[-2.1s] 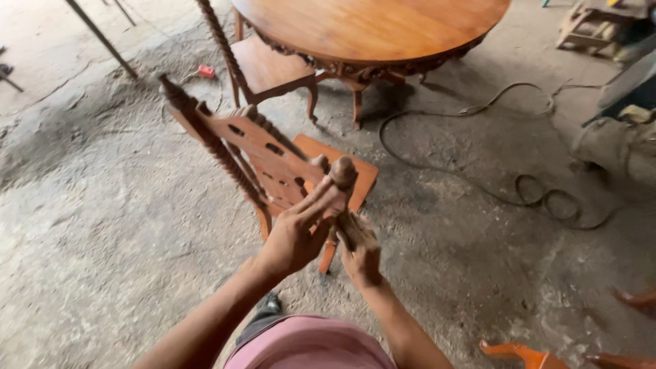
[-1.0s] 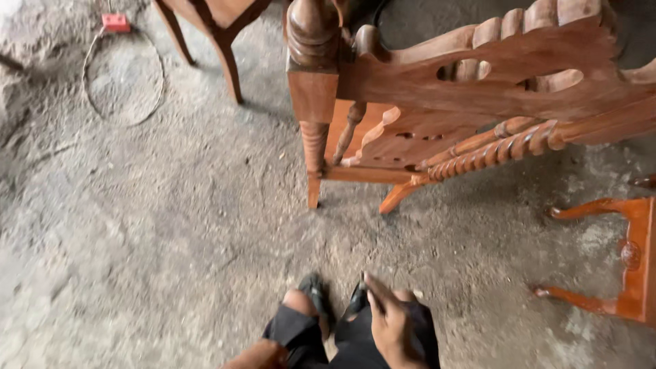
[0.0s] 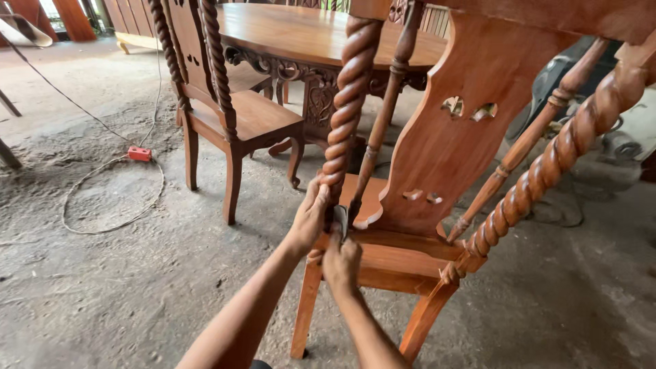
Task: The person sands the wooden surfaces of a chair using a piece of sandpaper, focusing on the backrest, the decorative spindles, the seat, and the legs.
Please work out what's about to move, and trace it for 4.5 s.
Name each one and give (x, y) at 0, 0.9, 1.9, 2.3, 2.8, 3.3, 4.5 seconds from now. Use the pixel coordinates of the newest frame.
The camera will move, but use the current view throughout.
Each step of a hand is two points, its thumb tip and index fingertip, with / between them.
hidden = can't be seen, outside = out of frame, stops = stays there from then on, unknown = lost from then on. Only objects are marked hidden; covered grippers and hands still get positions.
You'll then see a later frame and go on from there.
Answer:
carved wooden chair with twisted posts: (408, 221) (367, 229) (367, 229) (367, 229) (372, 239) (374, 224) (387, 236)
folded gray sandpaper: (341, 220) (316, 233) (304, 198) (312, 187) (399, 64) (350, 206) (365, 238)
left hand: (323, 184)/(332, 169) (275, 208)/(289, 212) (261, 173)/(278, 175) (278, 107)/(291, 109) (345, 116)/(347, 137) (356, 128)/(329, 136) (348, 191)/(332, 188)
right hand: (335, 224)/(325, 231) (319, 218)/(323, 210) (300, 160)/(307, 168) (330, 181)/(311, 164) (404, 86)/(422, 80) (370, 229)/(351, 204) (373, 243)/(372, 228)

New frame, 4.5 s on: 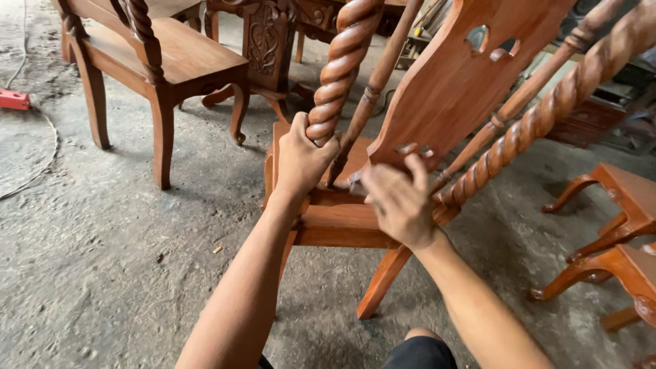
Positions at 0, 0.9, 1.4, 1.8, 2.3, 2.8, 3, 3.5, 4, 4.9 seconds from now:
carved wooden chair with twisted posts: (395, 179) (395, 167) (404, 173) (420, 168) (397, 170) (397, 166) (395, 176) (411, 175) (411, 175) (436, 108)
folded gray sandpaper: (359, 184) (324, 160) (344, 144) (353, 181) (287, 138) (294, 172) outside (368, 241) (522, 125) (462, 153)
left hand: (337, 132)/(316, 129) (268, 156)/(287, 148) (291, 156)/(302, 151) (348, 179)/(357, 165) (288, 129)/(304, 144) (302, 166)/(298, 133) (432, 37)/outside (358, 246)/(374, 231) (343, 130)/(317, 104) (374, 51)/(347, 59)
right hand: (367, 189)/(366, 173) (317, 139)/(312, 119) (326, 144)/(340, 118) (382, 170)/(378, 152) (443, 101)/(461, 117) (452, 107)/(454, 117) (448, 127)/(434, 131) (431, 229)/(442, 203) (523, 139)/(513, 130) (463, 157)/(466, 142)

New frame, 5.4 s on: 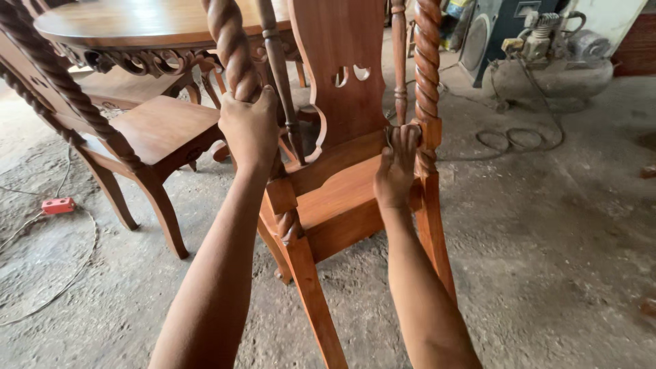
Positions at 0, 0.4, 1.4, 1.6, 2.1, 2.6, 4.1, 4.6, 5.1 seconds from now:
carved wooden chair with twisted posts: (352, 125) (352, 126) (344, 130) (343, 141) (345, 125) (350, 121) hidden hidden (337, 163)
folded gray sandpaper: (400, 133) (398, 140) (275, 250) (291, 242) (289, 264) (384, 205) (319, 351) (349, 355) (323, 254)
left hand: (264, 88)/(250, 95) (267, 88)/(254, 94) (264, 93)/(245, 99) (263, 104)/(242, 109) (271, 116)/(251, 121) (271, 122)/(252, 122) unknown
right hand: (377, 152)/(384, 130) (371, 160)/(371, 137) (277, 262)/(281, 239) (293, 252)/(294, 233) (286, 272)/(296, 251) (371, 213)/(378, 189) (316, 360)/(318, 338) (342, 348)/(345, 334) (317, 267)/(317, 269)

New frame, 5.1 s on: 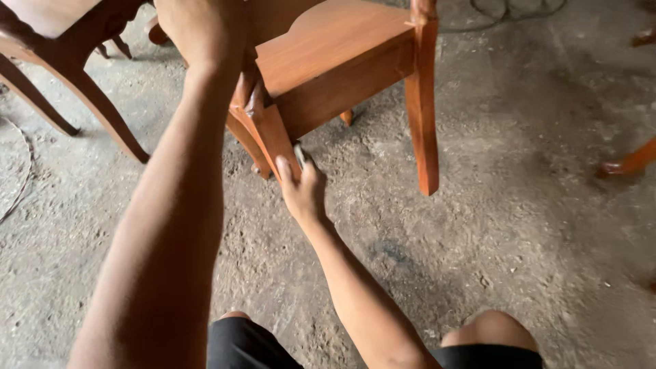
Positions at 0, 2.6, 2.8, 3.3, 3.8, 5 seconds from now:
carved wooden chair with twisted posts: (313, 15) outside outside outside (343, 11) (322, 66)
folded gray sandpaper: (300, 155) (420, 193) (435, 231) (457, 35) outside (271, 199)
left hand: outside outside outside outside (221, 39)/(178, 32) (269, 201)/(283, 190)
right hand: (295, 169)/(295, 172) (412, 196)/(422, 177) (428, 223)/(441, 218) (445, 28)/(462, 19) outside (324, 163)/(331, 160)

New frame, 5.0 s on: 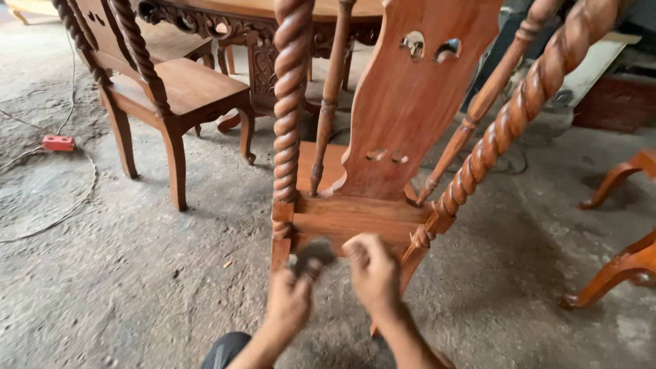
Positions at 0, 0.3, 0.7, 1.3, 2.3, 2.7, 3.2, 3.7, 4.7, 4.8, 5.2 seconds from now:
carved wooden chair with twisted posts: (371, 184) (371, 184) (380, 179) (374, 177) (376, 172) (383, 178) (387, 191) (384, 181) (305, 156) (316, 152) (316, 171)
folded gray sandpaper: (312, 256) (279, 149) (274, 113) (285, 170) (267, 23) (316, 200) (397, 244) (586, 108) outside (507, 26) (376, 260)
left hand: (311, 257)/(320, 253) (275, 159)/(282, 157) (284, 122)/(282, 107) (294, 185)/(305, 168) (266, 24)/(290, 34) (297, 208)/(316, 178) (389, 249)/(387, 234) (383, 88)/(324, 58) (389, 87)/(411, 88) (387, 85)/(430, 94) (422, 152)/(401, 125)
right hand: (358, 239)/(361, 239) (407, 138)/(450, 121) (421, 139)/(429, 136) (413, 141)/(421, 138) (419, 144)/(414, 149) (427, 149)/(423, 152) (393, 246)/(383, 240) (603, 101)/(545, 88) outside unknown

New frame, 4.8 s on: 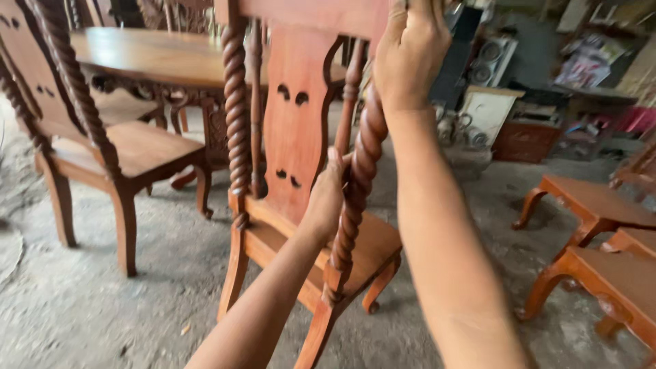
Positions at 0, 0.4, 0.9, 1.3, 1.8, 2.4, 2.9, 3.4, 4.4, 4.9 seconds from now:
carved wooden chair with twisted posts: (283, 203) (285, 219) (269, 202) (256, 195) (262, 192) (278, 203) (280, 196) (282, 205) (264, 199) (258, 205)
folded gray sandpaper: (402, 108) (345, 293) (357, 215) (291, 301) (292, 320) (317, 329) (300, 255) (355, 237) (299, 230) (275, 255)
left hand: (333, 148)/(364, 150) (366, 192)/(347, 174) (319, 159)/(307, 149) (290, 162)/(270, 160) (279, 165)/(258, 160) (281, 164)/(258, 159) (282, 172)/(261, 157) (272, 177)/(255, 164) (262, 164)/(246, 157) (261, 163)/(241, 155)

